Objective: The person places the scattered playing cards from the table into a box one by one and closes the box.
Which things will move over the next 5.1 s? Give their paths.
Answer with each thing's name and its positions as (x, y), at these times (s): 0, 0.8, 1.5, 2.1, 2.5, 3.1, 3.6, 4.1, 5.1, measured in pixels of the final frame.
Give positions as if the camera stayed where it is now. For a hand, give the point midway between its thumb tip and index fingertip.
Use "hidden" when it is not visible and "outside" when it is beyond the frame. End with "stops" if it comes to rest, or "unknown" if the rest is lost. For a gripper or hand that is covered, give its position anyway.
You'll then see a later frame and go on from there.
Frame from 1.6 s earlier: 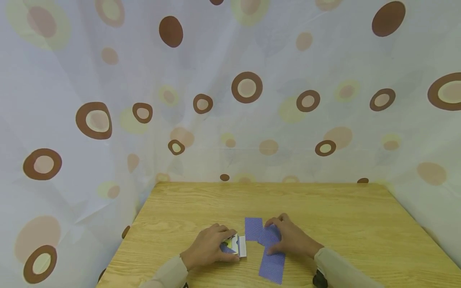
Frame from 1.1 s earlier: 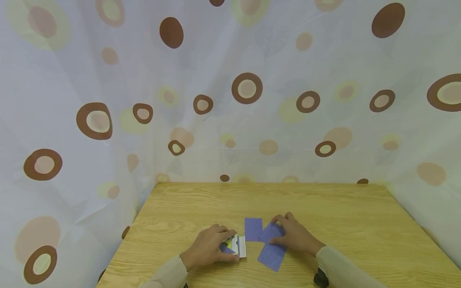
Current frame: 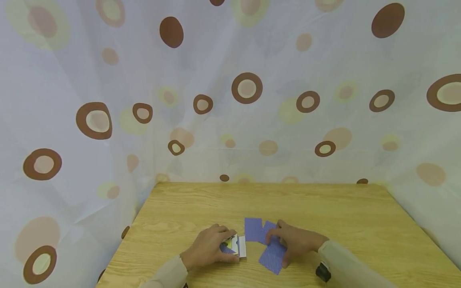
blue-backed playing card: (274, 258) (275, 257) (274, 249) (277, 246) (274, 238) (274, 234) (271, 234) (268, 235) (261, 237)
right hand: (279, 251) (281, 252) (277, 246) (281, 243) (279, 235) (278, 231) (275, 231) (272, 231) (265, 233)

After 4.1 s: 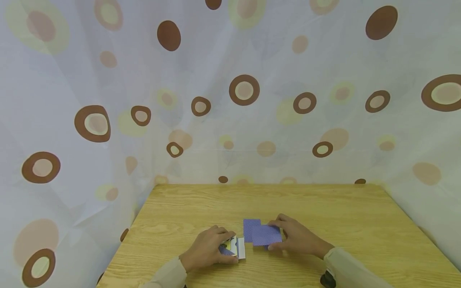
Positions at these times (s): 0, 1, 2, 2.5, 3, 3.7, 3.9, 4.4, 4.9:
blue-backed playing card: (267, 235) (259, 238) (251, 244) (246, 245) (243, 246) (243, 247) (241, 247) stops
right hand: (271, 232) (264, 234) (255, 240) (250, 240) (246, 241) (249, 242) (246, 242) (246, 243) (244, 247)

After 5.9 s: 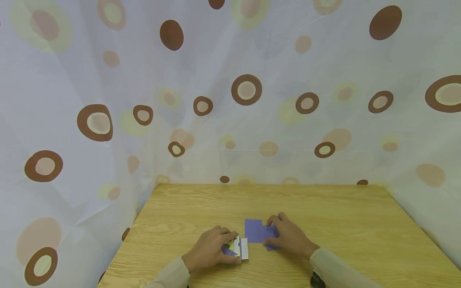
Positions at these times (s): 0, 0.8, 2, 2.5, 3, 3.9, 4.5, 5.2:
blue-backed playing card: (272, 237) (275, 236) (269, 230) (270, 232) (270, 232) (265, 232) (262, 233) (256, 243)
right hand: (269, 230) (279, 233) (276, 230) (277, 231) (277, 233) (272, 231) (268, 232) (262, 241)

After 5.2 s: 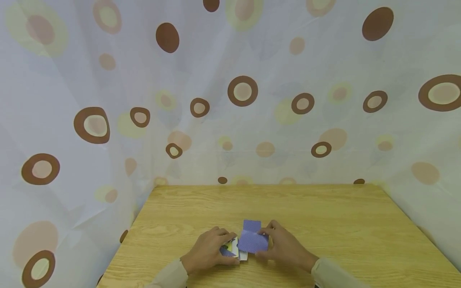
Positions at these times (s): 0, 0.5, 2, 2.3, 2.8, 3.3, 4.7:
blue-backed playing card: (254, 242) (252, 247) (242, 249) (242, 249) (240, 247) (239, 247) hidden
blue-backed playing card: (251, 229) (251, 229) (251, 229) (251, 229) (251, 229) (251, 229) (258, 236)
right hand: (260, 240) (258, 244) (245, 244) (248, 245) (244, 246) (244, 250) (258, 228)

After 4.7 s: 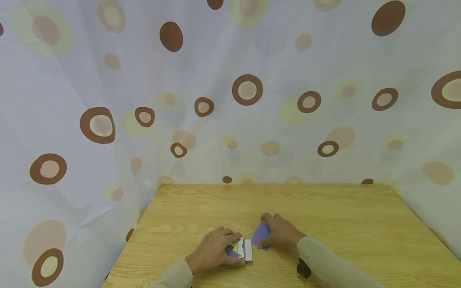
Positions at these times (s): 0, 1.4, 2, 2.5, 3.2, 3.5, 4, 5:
blue-backed playing card: (263, 237) (272, 237) (269, 244) (269, 241) (269, 244) (270, 246) (273, 238) (268, 235)
right hand: (262, 228) (276, 233) (275, 238) (274, 234) (273, 237) (274, 241) (277, 235) (272, 233)

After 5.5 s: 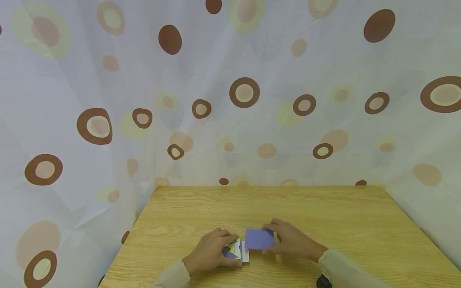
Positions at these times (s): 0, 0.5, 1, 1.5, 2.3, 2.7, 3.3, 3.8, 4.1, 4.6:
blue-backed playing card: (260, 239) (257, 245) (255, 248) (253, 249) (245, 250) (245, 249) (242, 249) (241, 250) hidden hidden
left hand: (246, 247) (246, 246) (246, 246) (246, 247) (246, 247) (246, 246) (245, 247) (245, 247) (245, 247) (244, 236)
right hand: (265, 237) (262, 241) (259, 244) (257, 245) (246, 245) (254, 243) (246, 245) (248, 247) (246, 248) (248, 241)

